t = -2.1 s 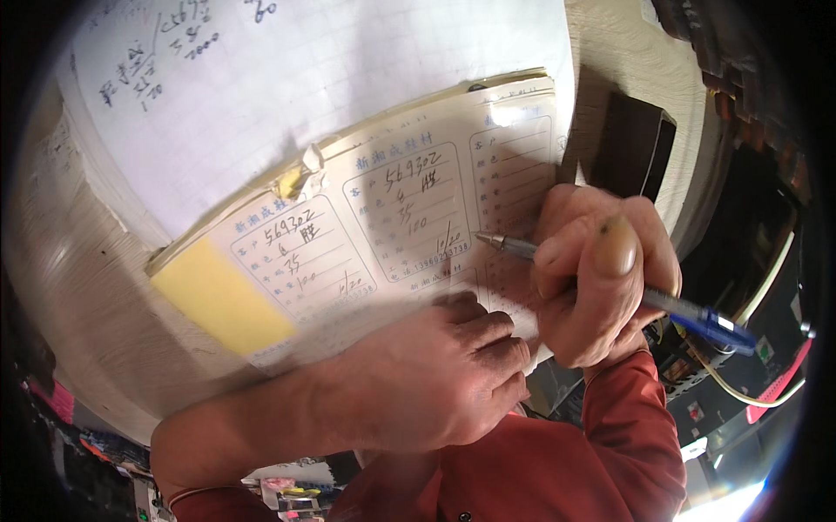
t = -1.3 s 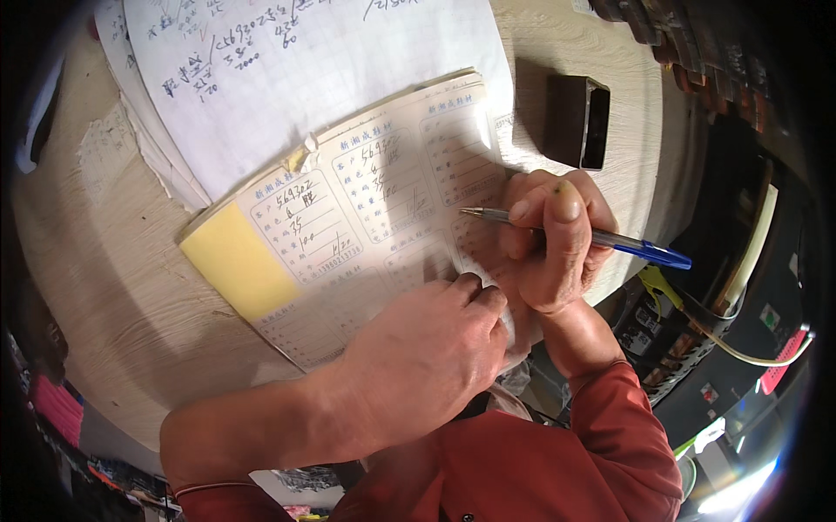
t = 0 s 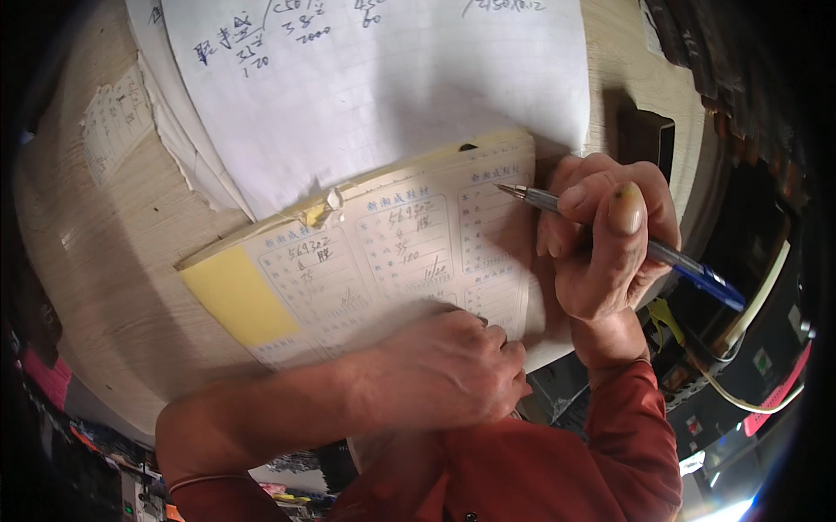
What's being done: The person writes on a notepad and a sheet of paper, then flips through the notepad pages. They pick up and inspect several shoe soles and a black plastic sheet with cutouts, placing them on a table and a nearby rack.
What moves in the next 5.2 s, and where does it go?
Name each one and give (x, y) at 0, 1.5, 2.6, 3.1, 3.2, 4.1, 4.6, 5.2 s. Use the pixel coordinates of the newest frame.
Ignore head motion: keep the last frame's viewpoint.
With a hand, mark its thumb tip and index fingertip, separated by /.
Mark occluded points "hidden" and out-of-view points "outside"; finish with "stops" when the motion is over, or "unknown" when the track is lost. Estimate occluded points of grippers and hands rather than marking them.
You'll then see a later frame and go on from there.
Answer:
blue-capped ballpoint pen: (622, 238) (609, 250) (613, 253) (618, 250) stops
yellow-backed label notepad: (392, 287) (411, 262) stops
right hand: (636, 195)/(574, 202) (590, 224)/(551, 226) (607, 218)/(564, 221) (624, 211)/(578, 220) (623, 215)/(574, 221) (583, 214)/(560, 220) (601, 206)/(566, 222) (612, 201)/(569, 223)

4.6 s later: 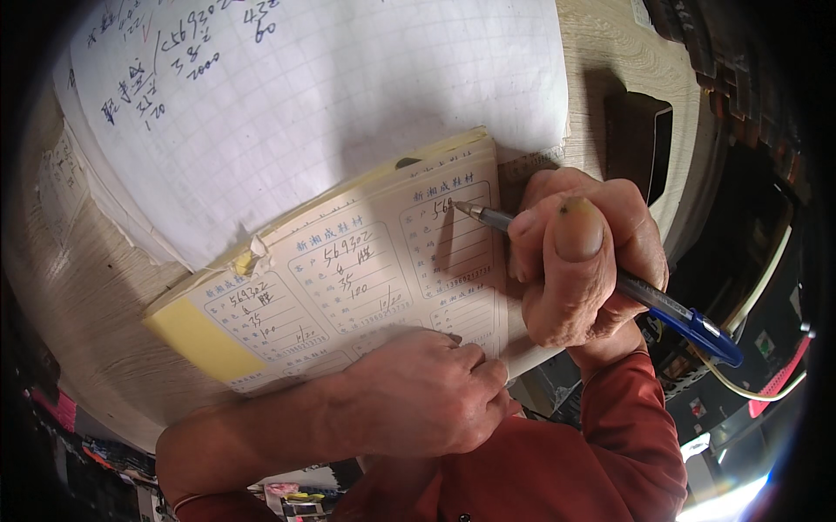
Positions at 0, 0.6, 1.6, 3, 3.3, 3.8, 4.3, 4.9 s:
blue-capped ballpoint pen: (598, 270) (601, 268) (604, 267) (620, 256) (594, 287) (583, 294) stops
right hand: (575, 221)/(537, 233) (588, 214)/(540, 234) (585, 211)/(545, 230) (635, 250)/(577, 208) (612, 279)/(549, 249) (583, 275)/(531, 242) (560, 255)/(523, 245) (564, 247)/(527, 241)

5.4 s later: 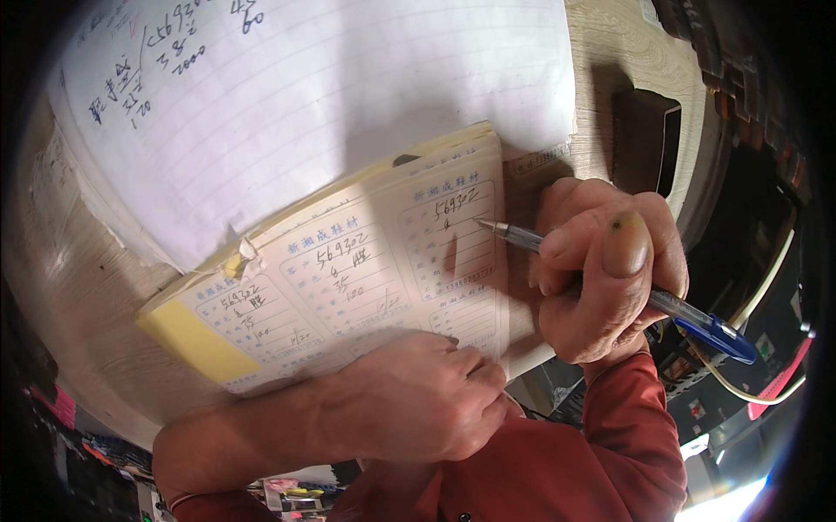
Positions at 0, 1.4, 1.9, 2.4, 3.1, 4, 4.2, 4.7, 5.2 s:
blue-capped ballpoint pen: (617, 282) (611, 276) (615, 276) (614, 275) (612, 275) (609, 274) (618, 272) (642, 229) (595, 311)
left hand: (471, 412)/(468, 400) (477, 414)/(475, 402) (481, 415)/(473, 402) (469, 414)/(475, 403) (464, 416)/(476, 406) (477, 418)/(470, 403) (476, 417)/(473, 401) (491, 410)/(467, 397) (477, 409)/(468, 398)
right hand: (627, 230)/(563, 245) (604, 230)/(566, 235) (606, 234)/(562, 235) (604, 225)/(566, 231) (593, 226)/(557, 234) (602, 230)/(557, 230) (639, 234)/(571, 241) (668, 158)/(605, 219) (603, 298)/(550, 268)

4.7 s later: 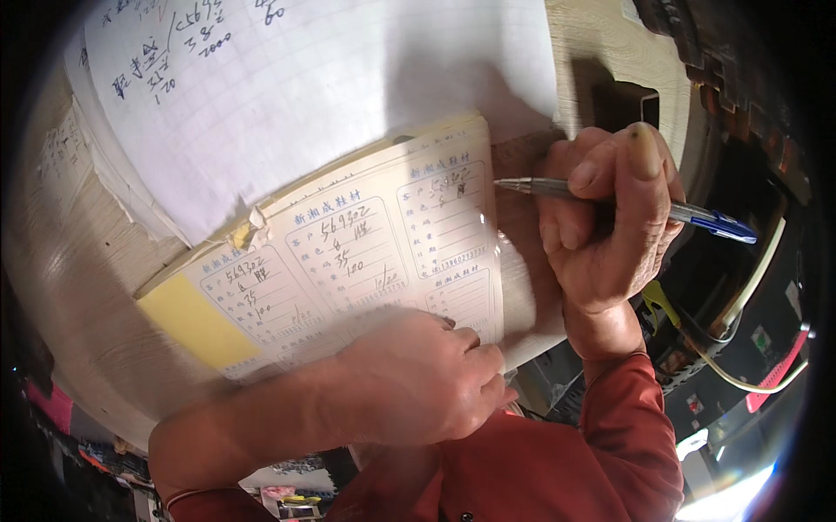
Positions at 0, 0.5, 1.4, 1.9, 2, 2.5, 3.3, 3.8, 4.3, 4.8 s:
blue-capped ballpoint pen: (627, 204) (587, 279) (557, 284) (560, 285) (559, 291) (566, 270) stops
left hand: (489, 398)/(465, 386) (475, 398)/(466, 387) (489, 398)/(470, 387) (488, 397)/(473, 387) (485, 399)/(473, 387) (479, 401)/(479, 388) stops
right hand: (646, 136)/(591, 199) (593, 262)/(542, 245) (536, 286)/(502, 246) (534, 270)/(501, 248) (535, 290)/(500, 254) (556, 261)/(523, 224) (557, 266)/(523, 228) (563, 271)/(531, 228) (566, 272)/(531, 235) (559, 265)/(529, 230)

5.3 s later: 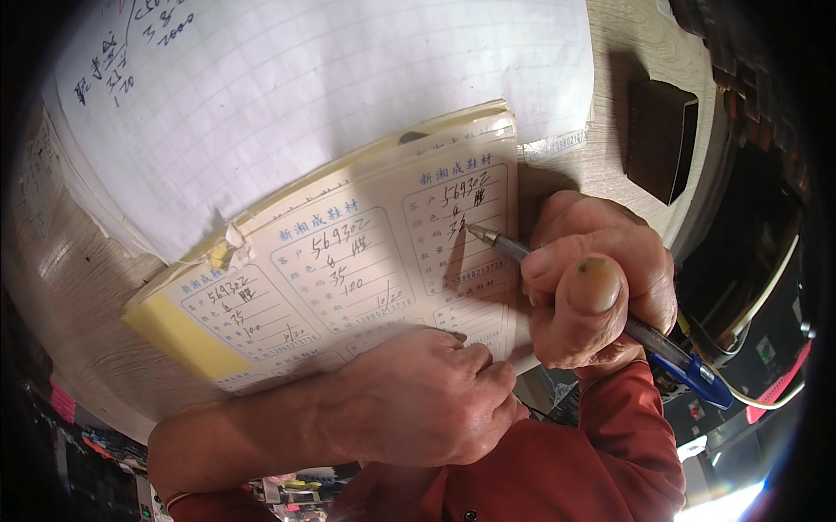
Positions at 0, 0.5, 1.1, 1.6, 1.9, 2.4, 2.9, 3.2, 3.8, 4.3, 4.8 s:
blue-capped ballpoint pen: (600, 305) (608, 304) (601, 302) (609, 298) (626, 303) (587, 324) (590, 319) (598, 319) (606, 313) (606, 311) (635, 312)
right hand: (590, 305)/(550, 256) (610, 300)/(561, 257) (609, 301)/(558, 253) (643, 298)/(582, 255) (667, 294)/(592, 275) (591, 366)/(543, 290) (584, 334)/(534, 280) (588, 336)/(549, 279) (605, 306)/(558, 272) (619, 286)/(563, 267) (639, 286)/(595, 273)

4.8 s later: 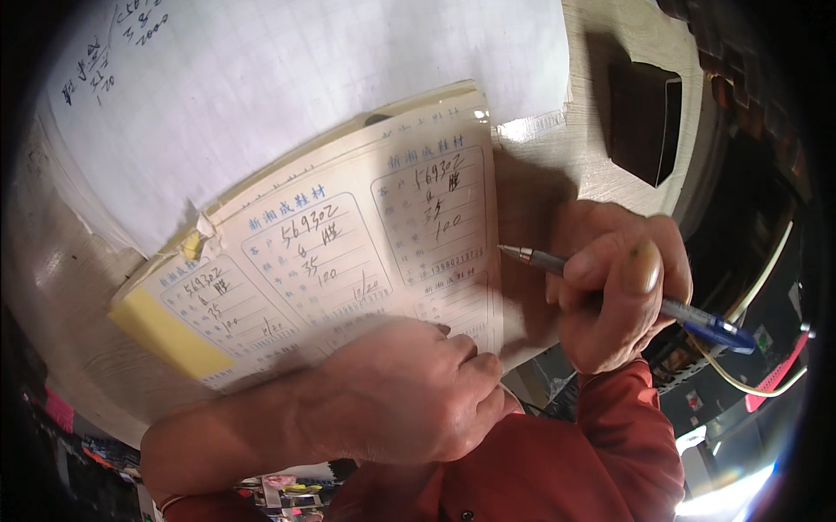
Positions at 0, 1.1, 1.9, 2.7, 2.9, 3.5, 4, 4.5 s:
blue-capped ballpoint pen: (627, 294) (590, 313) (581, 320) (576, 320) (575, 321) (584, 314) (587, 312) (598, 302)
left hand: (463, 411)/(462, 399) (479, 407)/(468, 393) (479, 410)/(472, 396) (472, 411)/(466, 396) (473, 410)/(466, 395) (474, 409)/(465, 395) (479, 408)/(463, 395) (487, 407)/(464, 396)
right hand: (630, 264)/(583, 257) (556, 310)/(546, 287) (524, 309)/(529, 287) (508, 303)/(527, 287) (502, 301)/(521, 285) (521, 294)/(533, 289) (588, 281)/(554, 281) (587, 279)/(556, 271)

